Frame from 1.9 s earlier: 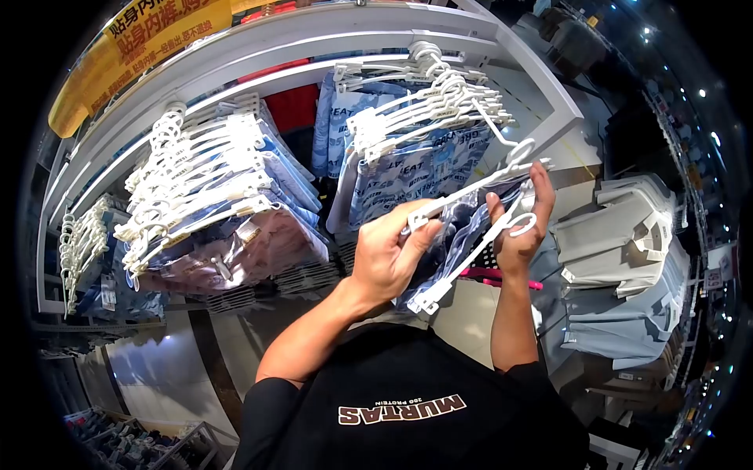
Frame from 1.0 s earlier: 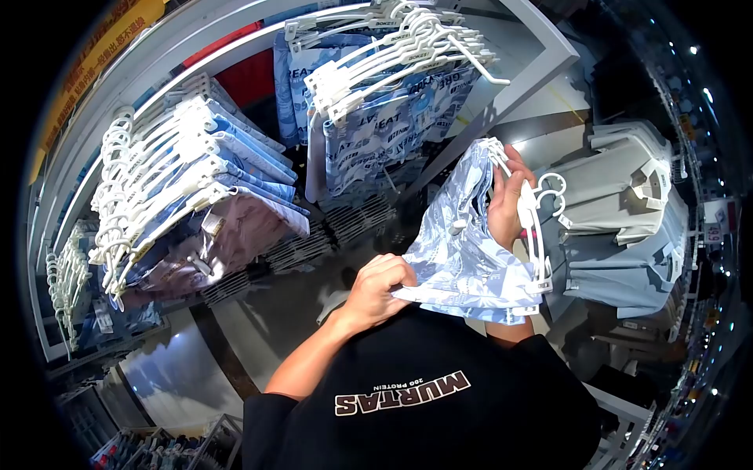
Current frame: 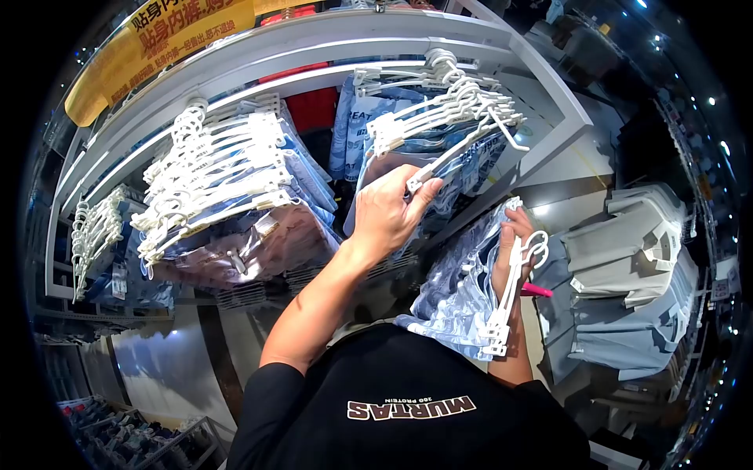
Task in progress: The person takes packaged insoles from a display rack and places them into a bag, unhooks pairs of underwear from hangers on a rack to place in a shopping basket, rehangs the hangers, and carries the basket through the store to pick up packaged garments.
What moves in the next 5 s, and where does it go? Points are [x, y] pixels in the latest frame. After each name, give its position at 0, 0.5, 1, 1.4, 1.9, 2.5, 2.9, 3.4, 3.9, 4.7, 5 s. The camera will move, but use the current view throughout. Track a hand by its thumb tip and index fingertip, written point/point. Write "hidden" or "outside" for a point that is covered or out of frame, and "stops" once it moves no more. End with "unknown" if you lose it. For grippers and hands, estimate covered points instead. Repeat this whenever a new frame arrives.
blue patterned underwear on hanger: [506, 294] [510, 303] hidden hidden hidden hidden hidden hidden hidden [448, 279] [446, 262]
pale lavender patterned underwear on hanger: [465, 288] [476, 302] [484, 353] [505, 360] hidden hidden hidden hidden hidden [440, 276] [438, 262]
blue camouflage lettered underwear on hanger: [453, 170] [495, 239] [489, 282] [484, 285] [470, 284] [483, 289] [481, 277] [505, 273] [479, 286] [433, 267] [429, 251]
plain grey underwear on hanger: [382, 170] [382, 170] [382, 170] [382, 170] [382, 170] [495, 224] [484, 263] [491, 283] [469, 280] [427, 261] [416, 250]
left hand: [438, 185]/[423, 180] [464, 262]/[462, 256] [431, 314]/[448, 301] [436, 339]/[429, 329] [403, 183]/[377, 152] [454, 231]/[451, 224] [455, 313]/[468, 294] [436, 337]/[445, 330] [427, 324]/[432, 286] [453, 308]/[450, 311] [452, 303]/[446, 305]
right hand: [508, 227]/[505, 224] [520, 222]/[550, 206] [550, 237]/[545, 227] [533, 234]/[527, 220] [502, 238]/[512, 239] [525, 239]/[540, 232] [499, 241]/[520, 234] [530, 239]/[530, 236] [499, 236]/[507, 233] [457, 266]/[468, 249] [454, 282]/[440, 273]

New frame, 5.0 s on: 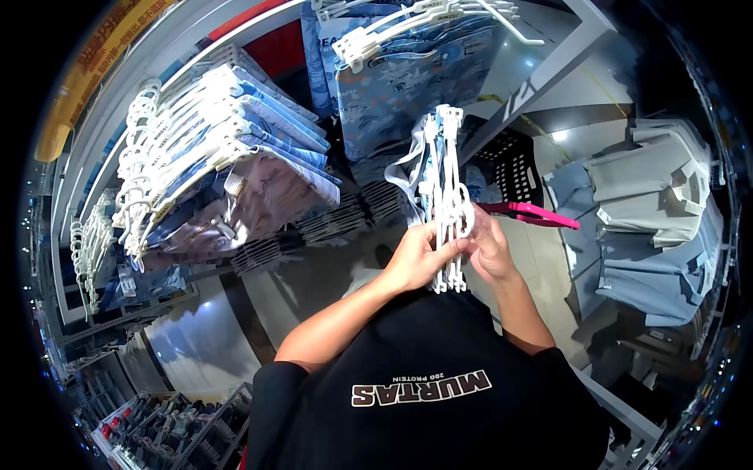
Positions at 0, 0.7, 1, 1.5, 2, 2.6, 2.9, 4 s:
blue patterned underwear on hanger: [456, 194] [503, 182] [546, 174] [462, 188] [551, 186] [492, 187] [466, 192] [521, 208]
pale lavender patterned underwear on hanger: [447, 194] [413, 193] [400, 181] [447, 182] [485, 198] [476, 175] [456, 192] [504, 207]
blue camouflage lettered underwear on hanger: [435, 182] [391, 184] [361, 173] [433, 182] [376, 180] [408, 171] [442, 181] [478, 199]
plain grey underwear on hanger: [412, 182] [378, 182] [336, 166] [400, 170] [350, 175] [379, 166] [414, 176] [425, 158]
left hand: [467, 242]/[461, 244] [389, 215]/[405, 212] [318, 225]/[353, 224] [447, 232]/[453, 241] [341, 200]/[354, 225] [395, 214]/[408, 238] [440, 233]/[442, 250] [414, 176]/[392, 173]
right hand: [467, 217]/[450, 207] [562, 192]/[543, 175] [597, 194]/[577, 174] [449, 199]/[441, 194] [556, 200]/[537, 196] [478, 193]/[475, 200] [452, 200]/[446, 197] [545, 185]/[524, 172]

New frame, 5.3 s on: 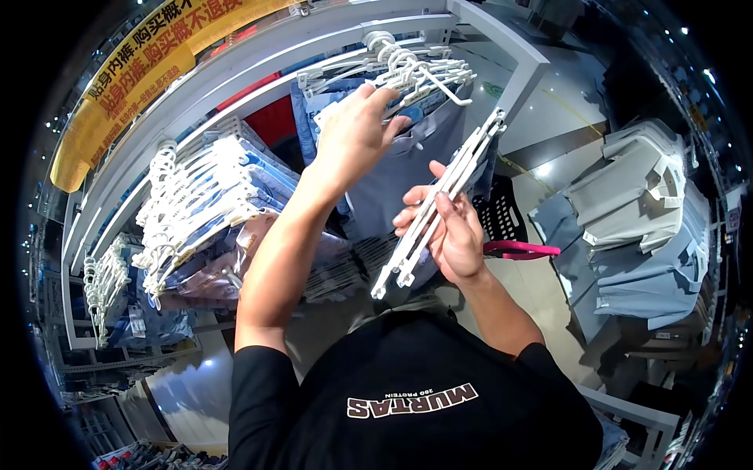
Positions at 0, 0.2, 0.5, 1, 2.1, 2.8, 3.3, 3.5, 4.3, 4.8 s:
blue patterned underwear on hanger: [453, 200] [442, 178] [460, 158] [454, 184] [435, 158] [405, 167] stops
pale lavender patterned underwear on hanger: [445, 197] [434, 177] [448, 156] [442, 176] [432, 126] hidden hidden hidden hidden hidden
blue camouflage lettered underwear on hanger: [429, 211] [413, 188] [419, 174] [416, 193] [392, 116] hidden hidden hidden hidden hidden
plain grey underwear on hanger: [400, 170] [387, 159] [387, 159] [387, 159] hidden hidden hidden hidden hidden hidden
black shopping basket with pink handle: [497, 217] [497, 217] [497, 217] [497, 217] [497, 217] [497, 217] [498, 210] [497, 204] [550, 184] [554, 155]
left hand: [407, 118]/[393, 100] [372, 124]/[364, 107] [365, 190]/[360, 172] [394, 184]/[397, 168] [356, 146]/[347, 129] [381, 249]/[366, 233] [429, 286]/[428, 272] [483, 265]/[486, 248] [535, 230]/[529, 224] [520, 189]/[514, 181]
right hand: [445, 193]/[431, 163] [440, 150]/[431, 128] [460, 112]/[444, 110] [482, 119]/[467, 113] [431, 104]/[430, 92] [430, 162]/[430, 144] [531, 236]/[536, 234] [525, 233]/[527, 241] [545, 214]/[546, 213] [529, 170]/[529, 176]

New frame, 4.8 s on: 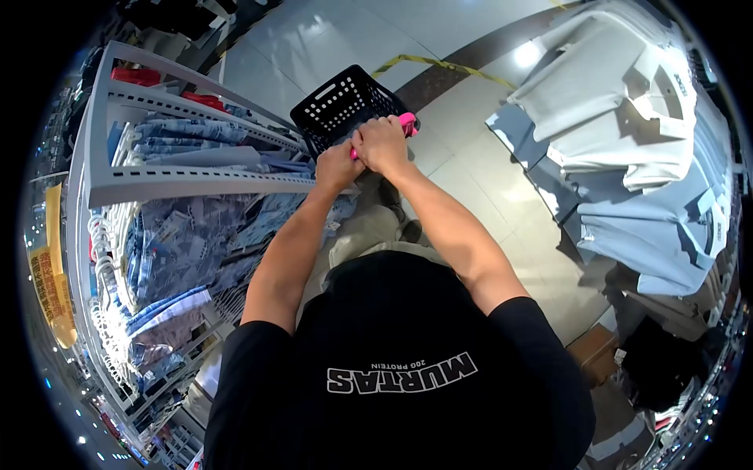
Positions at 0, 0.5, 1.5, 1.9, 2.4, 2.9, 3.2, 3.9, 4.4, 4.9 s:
black shopping basket with pink handle: [347, 117] [323, 65] [271, 39] [278, 22] [244, 24] [207, 53] [197, 67] [175, 91] [164, 124] [157, 149]
left hand: [364, 156]/[355, 147] [335, 113]/[323, 115] [287, 66]/[280, 71] [279, 52]/[270, 57] [261, 31]/[256, 35] [235, 27]/[230, 32] [221, 35]/[216, 40] [189, 66]/[185, 69] [172, 98]/[167, 102] [157, 124]/[153, 128]
right hand: [356, 132]/[365, 137] [329, 97]/[336, 97] [281, 53]/[291, 53] [275, 32]/[288, 33] [255, 17]/[268, 14] [223, 20]/[229, 15] [209, 31]/[213, 25] [174, 63]/[177, 57] [154, 96]/[158, 91] [143, 122]/[147, 116]

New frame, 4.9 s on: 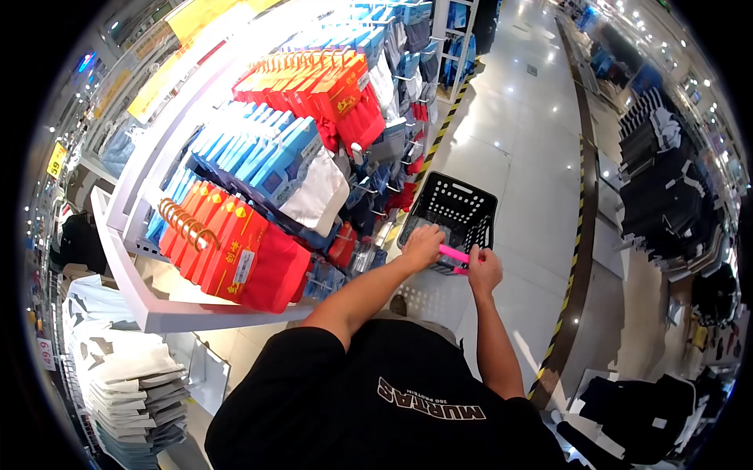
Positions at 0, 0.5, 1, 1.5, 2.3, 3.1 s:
black shopping basket with pink handle: [453, 220] [453, 201] [457, 189] [466, 179] [456, 196] [456, 196]
red packaged underwear: [265, 264] [265, 264] [265, 264] [265, 264] [265, 264] [298, 269]
left hand: [440, 253]/[440, 245] [442, 237]/[440, 208] [445, 218]/[445, 190] [455, 212]/[439, 188] [277, 316]/[262, 321] [311, 316]/[298, 313]
right hand: [474, 246]/[478, 259] [480, 222]/[483, 234] [467, 213]/[471, 206] [466, 203]/[465, 183] [355, 227]/[335, 211] [281, 246]/[264, 240]

